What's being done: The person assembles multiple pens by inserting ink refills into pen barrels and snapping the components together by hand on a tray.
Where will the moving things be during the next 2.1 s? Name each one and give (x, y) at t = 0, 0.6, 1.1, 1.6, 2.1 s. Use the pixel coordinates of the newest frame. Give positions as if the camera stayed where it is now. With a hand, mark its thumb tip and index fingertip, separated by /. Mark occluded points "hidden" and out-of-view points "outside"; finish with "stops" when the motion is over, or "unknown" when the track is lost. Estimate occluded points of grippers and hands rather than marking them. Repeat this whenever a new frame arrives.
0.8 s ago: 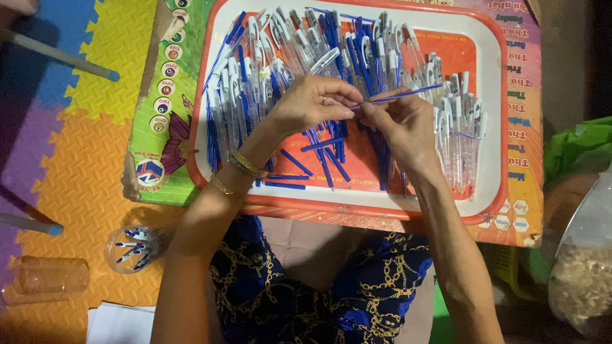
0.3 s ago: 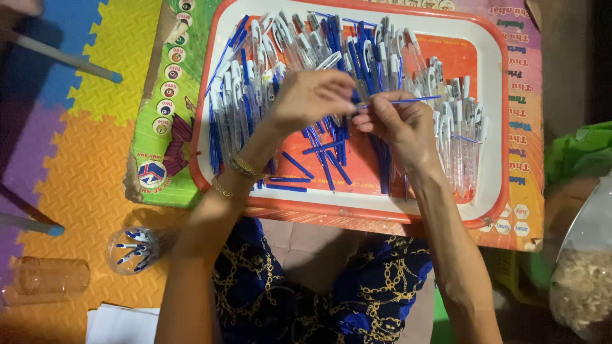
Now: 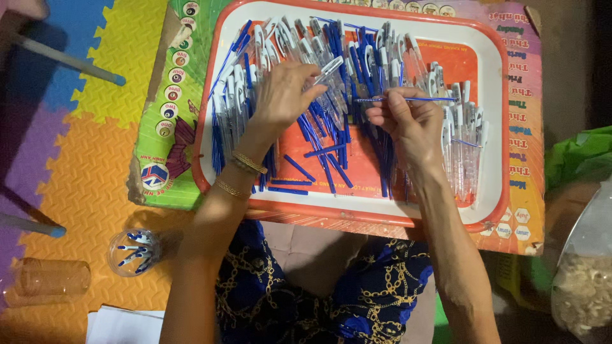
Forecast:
blue ink refill: (405, 98) (450, 85) (459, 75) (449, 63) (409, 43)
clear pen barrel with white clip: (317, 77) (349, 89) (354, 96) (357, 98) (356, 84)
left hand: (322, 85)/(316, 76) (342, 93)/(352, 81) (346, 99)/(357, 88) (348, 104)/(362, 91) (350, 101)/(362, 82)
right hand: (389, 96)/(384, 96) (431, 77)/(426, 76) (431, 69)/(423, 74) (405, 70)/(405, 76) (429, 62)/(435, 43)

